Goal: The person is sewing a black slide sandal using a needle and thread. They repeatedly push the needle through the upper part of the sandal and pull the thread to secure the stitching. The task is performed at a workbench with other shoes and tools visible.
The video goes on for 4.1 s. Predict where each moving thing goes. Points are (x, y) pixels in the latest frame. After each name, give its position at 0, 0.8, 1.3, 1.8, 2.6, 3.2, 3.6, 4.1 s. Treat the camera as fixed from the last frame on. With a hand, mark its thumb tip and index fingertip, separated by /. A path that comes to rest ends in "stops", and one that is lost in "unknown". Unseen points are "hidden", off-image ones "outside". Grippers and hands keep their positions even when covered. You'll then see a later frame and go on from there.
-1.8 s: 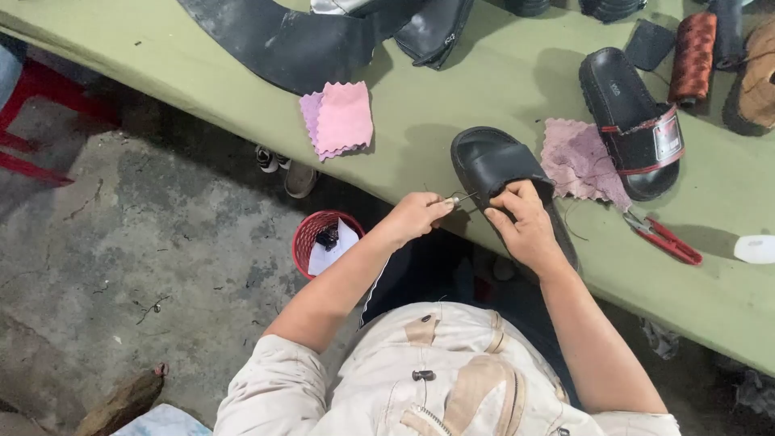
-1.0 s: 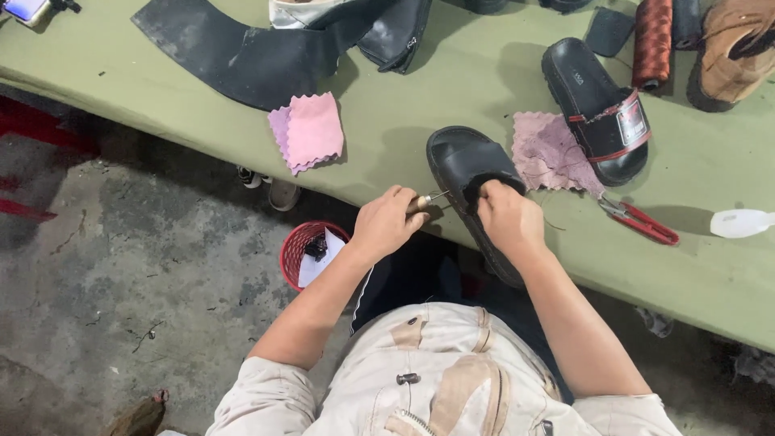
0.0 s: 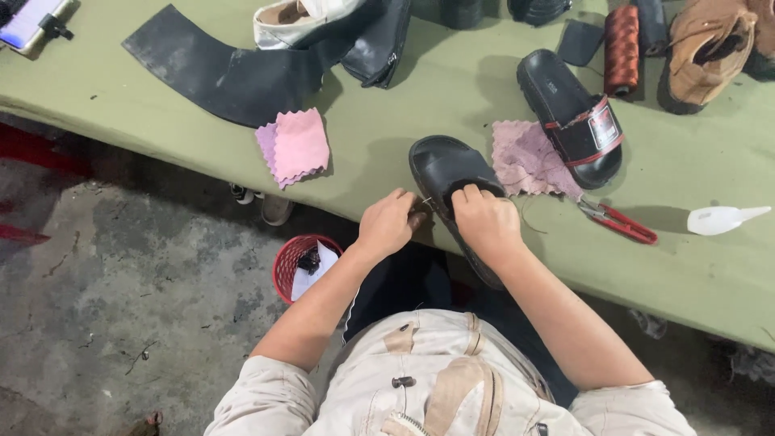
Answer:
right hand: (466, 205)/(468, 210) (494, 214)/(493, 209) (464, 199)/(459, 196) (453, 193)/(446, 192) (461, 199)/(459, 184) (542, 185)/(550, 177) (461, 222)/(466, 224) (625, 193)/(649, 178)

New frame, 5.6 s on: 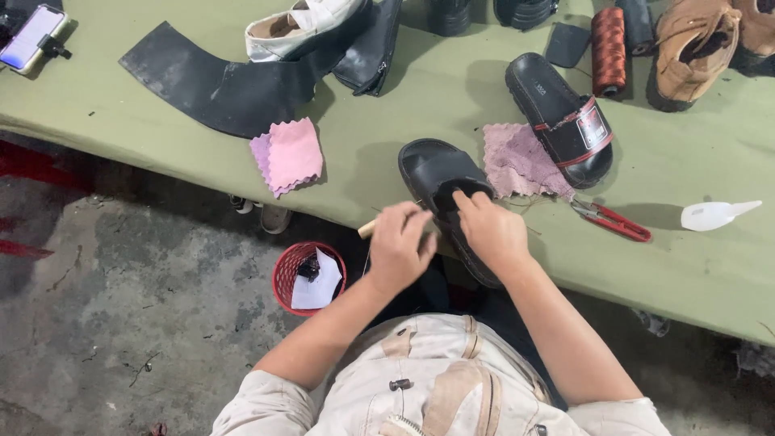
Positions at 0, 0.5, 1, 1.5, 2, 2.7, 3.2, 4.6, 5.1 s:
plain black slide sandal: (454, 200) (456, 197) (462, 214) (454, 204) (456, 201) (443, 213) (440, 211) stops
wooden-handled stitching awl: (371, 226) (368, 203) stops
left hand: (434, 231)/(428, 215) (446, 236)/(449, 225) (451, 246)/(461, 223) (460, 267)/(464, 230) (456, 268)/(459, 240) (423, 242)/(428, 222) (421, 240)/(423, 223) (418, 233)/(420, 222) (415, 241)/(413, 231)
right hand: (466, 210)/(465, 208) (461, 220)/(465, 218) (510, 222)/(498, 217) (459, 205)/(457, 212) (446, 204)/(444, 203) (450, 212)/(442, 209) (446, 215)/(435, 196) (437, 201)/(444, 207) (435, 206)/(447, 213)

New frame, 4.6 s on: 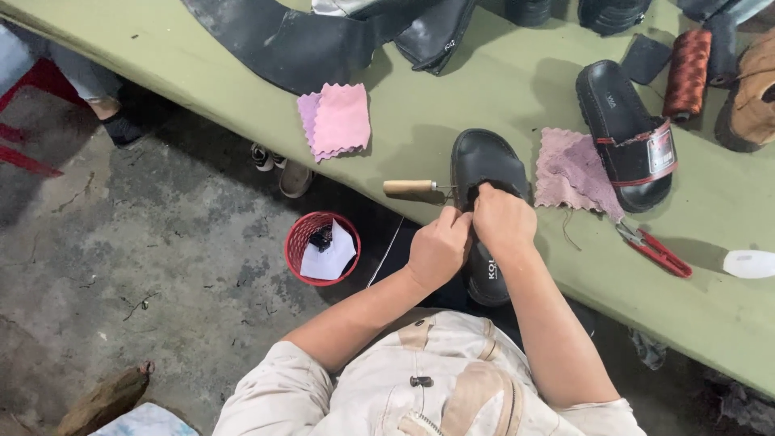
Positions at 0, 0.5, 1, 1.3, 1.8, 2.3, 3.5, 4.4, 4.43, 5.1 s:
plain black slide sandal: (489, 206) (488, 205) (489, 208) (490, 209) (490, 210) (485, 215) (481, 217) (490, 218) (490, 218) (508, 213)
wooden-handled stitching awl: (412, 187) (412, 187) (412, 187) (415, 189) (435, 194) (429, 205) (309, 235) (425, 223) (425, 223) (445, 221)
left hand: (464, 227)/(468, 216) (462, 235)/(462, 224) (464, 241)/(462, 228) (432, 192)/(436, 174) (439, 190)/(429, 195) (436, 202)/(424, 209) (335, 233)/(333, 226) (423, 233)/(427, 221) (425, 233)/(428, 220) (443, 230)/(448, 216)
right hand: (485, 198)/(490, 204) (483, 202)/(493, 212) (485, 198)/(490, 207) (486, 200)/(490, 207) (489, 200)/(493, 206) (490, 207)/(498, 212) (490, 205)/(498, 216) (488, 246)/(504, 221) (476, 246)/(494, 219) (513, 218)/(524, 214)

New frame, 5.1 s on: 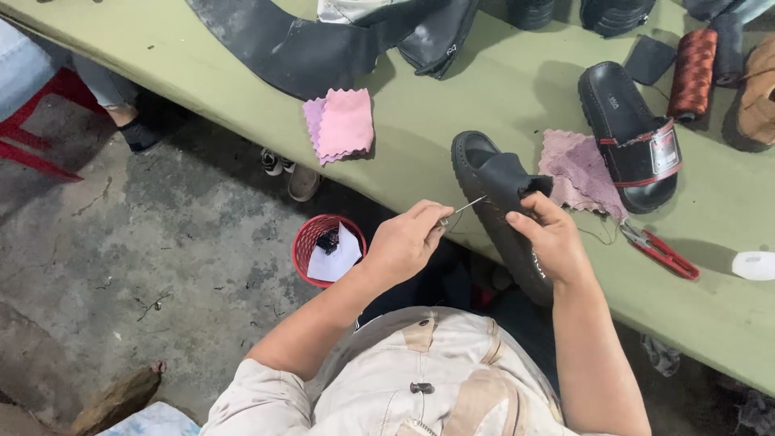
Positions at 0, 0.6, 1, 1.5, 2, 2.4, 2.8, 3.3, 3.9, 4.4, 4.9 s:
plain black slide sandal: (506, 211) (497, 211) (492, 208) (486, 209) (485, 216) (487, 212) (487, 217) stops
wooden-handled stitching awl: (443, 219) (443, 215) (424, 219) (423, 220) (430, 220) (434, 212) (435, 206) (424, 206) stops
left hand: (440, 227)/(445, 214) (435, 228)/(442, 213) (427, 221)/(432, 216) (425, 221)/(431, 217) (428, 218)/(427, 215) (429, 218)/(428, 207) (431, 214)/(430, 200) (482, 258)/(489, 238) (472, 264)/(484, 232) (473, 266)/(483, 227) (463, 264)/(472, 226)
right hand: (512, 216)/(522, 212) (496, 218)/(508, 213) (477, 225)/(489, 218) (464, 230)/(474, 229) (496, 218)/(499, 205) (494, 218)/(497, 214) (493, 217)/(491, 208) (520, 231)/(520, 228) (479, 216)/(473, 209) (488, 222)/(470, 197) (484, 210)/(476, 199)

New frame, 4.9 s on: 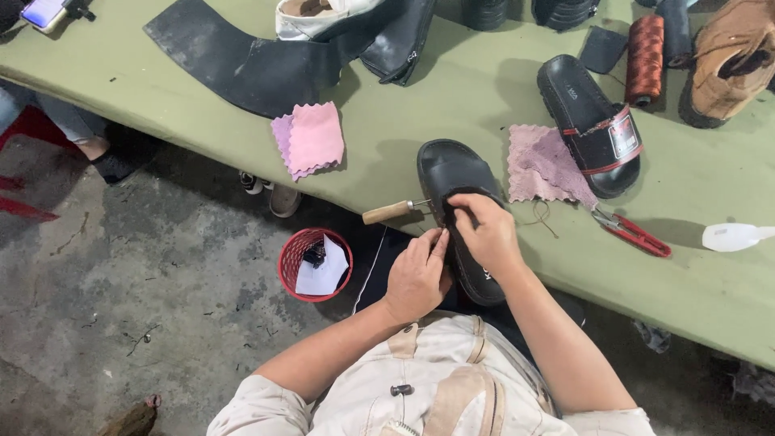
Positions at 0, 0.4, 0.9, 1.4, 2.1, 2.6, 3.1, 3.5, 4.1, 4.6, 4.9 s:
wooden-handled stitching awl: (389, 212) (389, 212) (389, 212) (389, 212) (389, 212) (389, 212) (389, 212) (389, 212) (411, 209) (411, 216) (404, 223)
left hand: (442, 267)/(446, 228) (443, 270)/(449, 231) (449, 270)/(458, 232) (449, 265)/(457, 228) (442, 265)/(456, 239) (442, 267)/(454, 240) (444, 272)/(453, 240) (438, 261)/(446, 238) (423, 208)/(409, 207) (423, 213)/(409, 215) (416, 221)/(404, 223)
right hand: (457, 211)/(449, 202) (524, 206)/(523, 191) (469, 239)/(448, 213) (477, 227)/(452, 202) (462, 208)/(462, 210) (457, 210)/(463, 213) (460, 206)/(465, 212) (460, 207)/(463, 210) (460, 210)/(465, 212) (459, 215)/(467, 213) (456, 218)/(462, 211)

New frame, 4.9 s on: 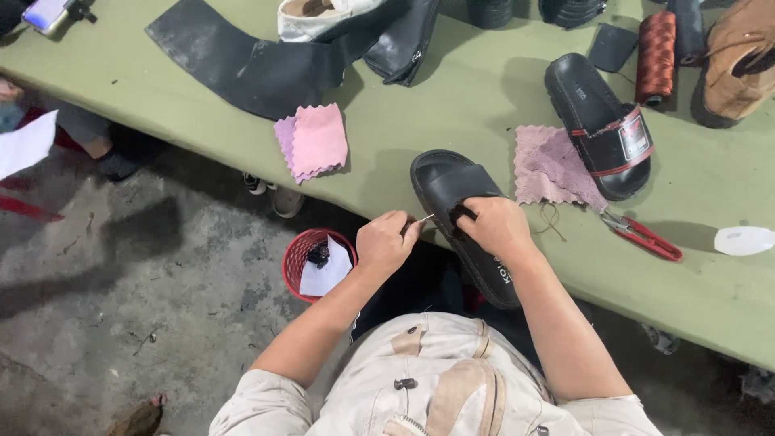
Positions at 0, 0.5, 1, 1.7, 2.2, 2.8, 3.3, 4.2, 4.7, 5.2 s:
wooden-handled stitching awl: (409, 225) (400, 238) (365, 257) (366, 279) (335, 185) (339, 174) stops
brown stitching thread: hidden (424, 235) (420, 226) (416, 225) (416, 225) (424, 216) (417, 215) (417, 218) (416, 211) (423, 219)
left hand: (421, 222)/(409, 224) (411, 234)/(397, 247) (368, 257)/(371, 271) (392, 267)/(405, 271) (371, 168)/(381, 162) (412, 207)/(407, 199) (407, 208)/(403, 201) (400, 219)/(402, 217) (399, 209)/(393, 214) (415, 217)/(423, 193)

